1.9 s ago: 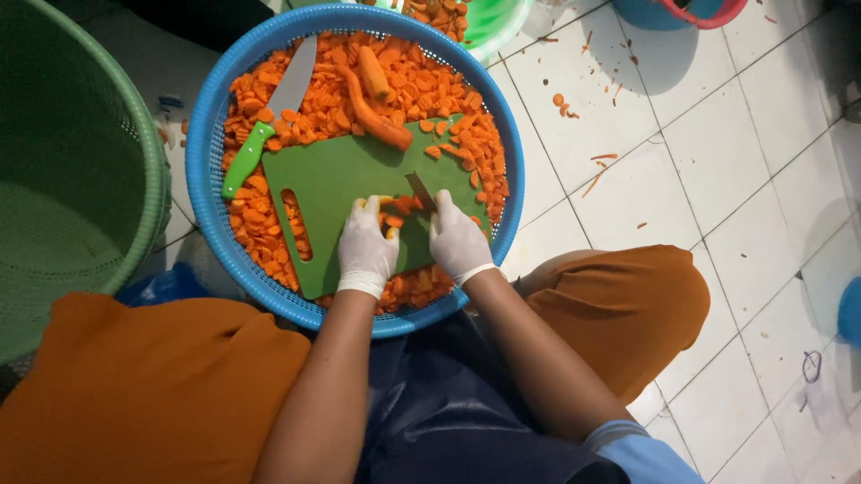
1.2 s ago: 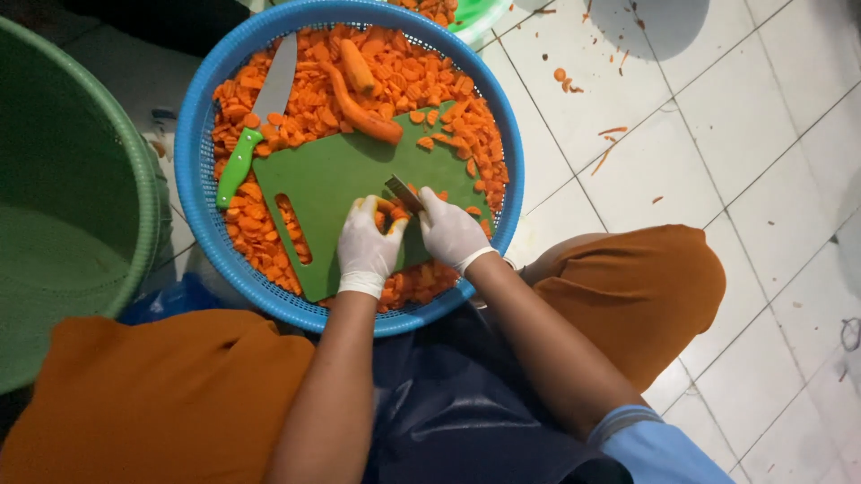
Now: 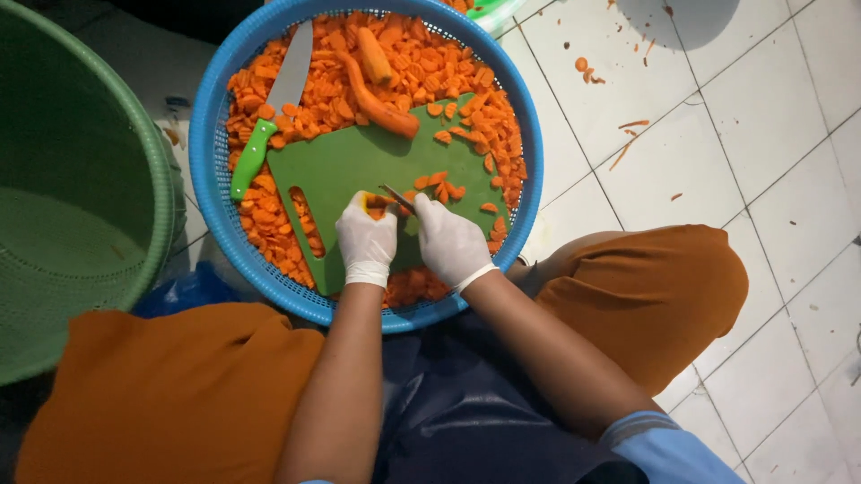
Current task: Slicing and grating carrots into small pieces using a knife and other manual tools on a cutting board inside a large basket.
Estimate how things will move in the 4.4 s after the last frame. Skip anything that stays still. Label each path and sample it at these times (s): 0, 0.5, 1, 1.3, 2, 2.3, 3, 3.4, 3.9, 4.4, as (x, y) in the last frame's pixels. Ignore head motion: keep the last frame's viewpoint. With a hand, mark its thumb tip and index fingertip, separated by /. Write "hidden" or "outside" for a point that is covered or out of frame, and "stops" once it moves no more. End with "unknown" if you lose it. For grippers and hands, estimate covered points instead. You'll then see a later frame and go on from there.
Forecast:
small dark-bladed knife: (400, 199) (395, 201) (420, 181) (402, 210) (432, 202) (416, 203) (410, 204) stops
short carrot stub: (381, 204) (379, 207) (382, 206) (328, 196) (401, 211) (398, 209) (397, 214) (396, 212) (394, 220) (392, 212)
left hand: (395, 206)/(388, 206) (394, 210)/(386, 208) (396, 207)/(389, 203) (349, 192)/(328, 174) (414, 217)/(401, 201) (408, 211)/(395, 212) stops
right hand: (427, 221)/(420, 199) (424, 223)/(415, 212) (431, 207)/(436, 186) (419, 228)/(415, 213) (448, 224)/(449, 203) (432, 226)/(433, 206) (426, 231)/(427, 208) (436, 231)/(435, 209) (429, 227)/(428, 211) (431, 234)/(426, 209)

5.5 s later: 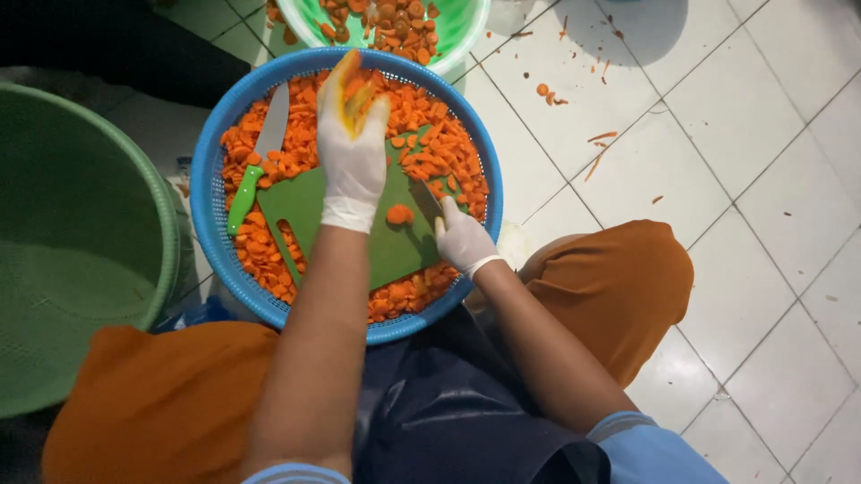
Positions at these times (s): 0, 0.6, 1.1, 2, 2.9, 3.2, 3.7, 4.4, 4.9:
small dark-bladed knife: (429, 202) (405, 197) (398, 196) (390, 193) (383, 204) (403, 191) (389, 188) (399, 143) (414, 176)
long curved carrot: (333, 143) (333, 143) (333, 143) (333, 143) (333, 143) (333, 143) (337, 138) (356, 211) (380, 223)
small stack of round carrot slices: (400, 214) (397, 207) (396, 209) (391, 211) (387, 207) (382, 212) hidden hidden hidden
left hand: (383, 106)/(356, 55) (394, 217)/(385, 210) (390, 213)/(381, 210) (386, 209)/(379, 214) (383, 209)/(380, 209) (384, 215)/(379, 215) (356, 163)/(362, 147) (343, 218)/(327, 203) (373, 231)/(354, 213)
right hand: (441, 222)/(445, 204) (426, 215)/(421, 198) (416, 214)/(413, 197) (408, 213)/(407, 198) (406, 224)/(400, 211) (415, 209)/(414, 197) (406, 196)/(405, 194) (415, 153)/(415, 147) (435, 196)/(429, 183)

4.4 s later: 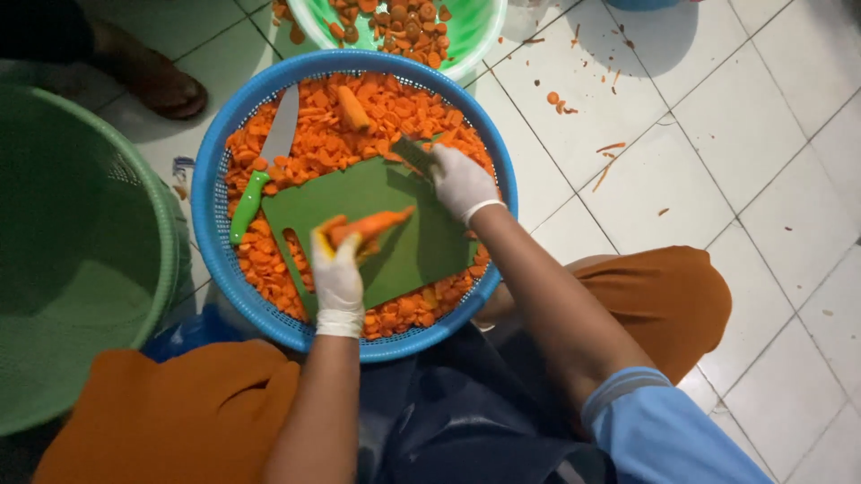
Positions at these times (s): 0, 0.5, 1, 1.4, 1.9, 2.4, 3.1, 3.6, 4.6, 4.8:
small dark-bladed knife: (416, 157) (430, 193) (411, 197) (418, 178) (409, 202) (399, 211) (403, 207) (394, 219) (392, 226) (390, 209)
long curved carrot: (367, 226) (391, 237) (377, 239) stops
left hand: (356, 235)/(340, 217) (383, 246)/(365, 227) (369, 247)/(354, 232) (363, 245)/(352, 229) (369, 242)/(344, 226) (372, 241)/(345, 228) stops
right hand: (432, 168)/(431, 162) (452, 215)/(445, 200) (432, 219)/(428, 202) (433, 204)/(432, 187) (427, 219)/(425, 201) (422, 226)/(415, 207) (427, 227)/(420, 204) (417, 234)/(412, 219) (414, 242)/(407, 229) (416, 233)/(408, 211)

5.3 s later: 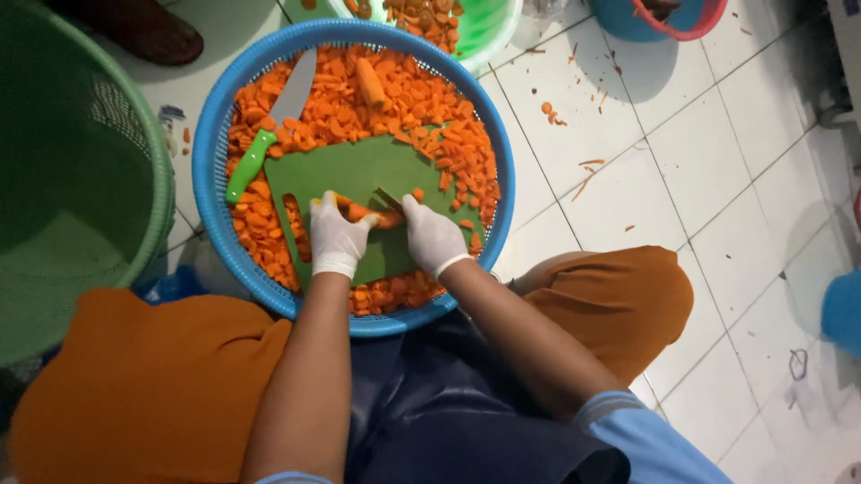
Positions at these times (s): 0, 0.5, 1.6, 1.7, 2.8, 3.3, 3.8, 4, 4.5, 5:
small dark-bladed knife: (391, 202) (397, 200) (414, 201) (422, 199) (402, 203) (428, 199) (411, 189) (408, 186) (397, 197) (403, 209)
long curved carrot: (367, 216) (369, 218) (387, 222) (388, 226) (384, 222) (370, 221) stops
left hand: (380, 221)/(348, 208) (378, 222)/(347, 208) (392, 231)/(368, 221) (390, 233)/(367, 226) (399, 229)/(371, 227) (376, 227)/(351, 217) (363, 220)/(348, 210) (360, 221)/(348, 213) (359, 223)/(347, 215) (365, 228)/(352, 216)
right hand: (413, 220)/(407, 204) (415, 216)/(414, 201) (434, 223)/(428, 208) (438, 221)/(433, 206) (427, 224)/(418, 202) (443, 217)/(444, 203) (429, 209)/(428, 197) (423, 205)/(425, 193) (414, 216)/(412, 203) (418, 228)/(417, 215)

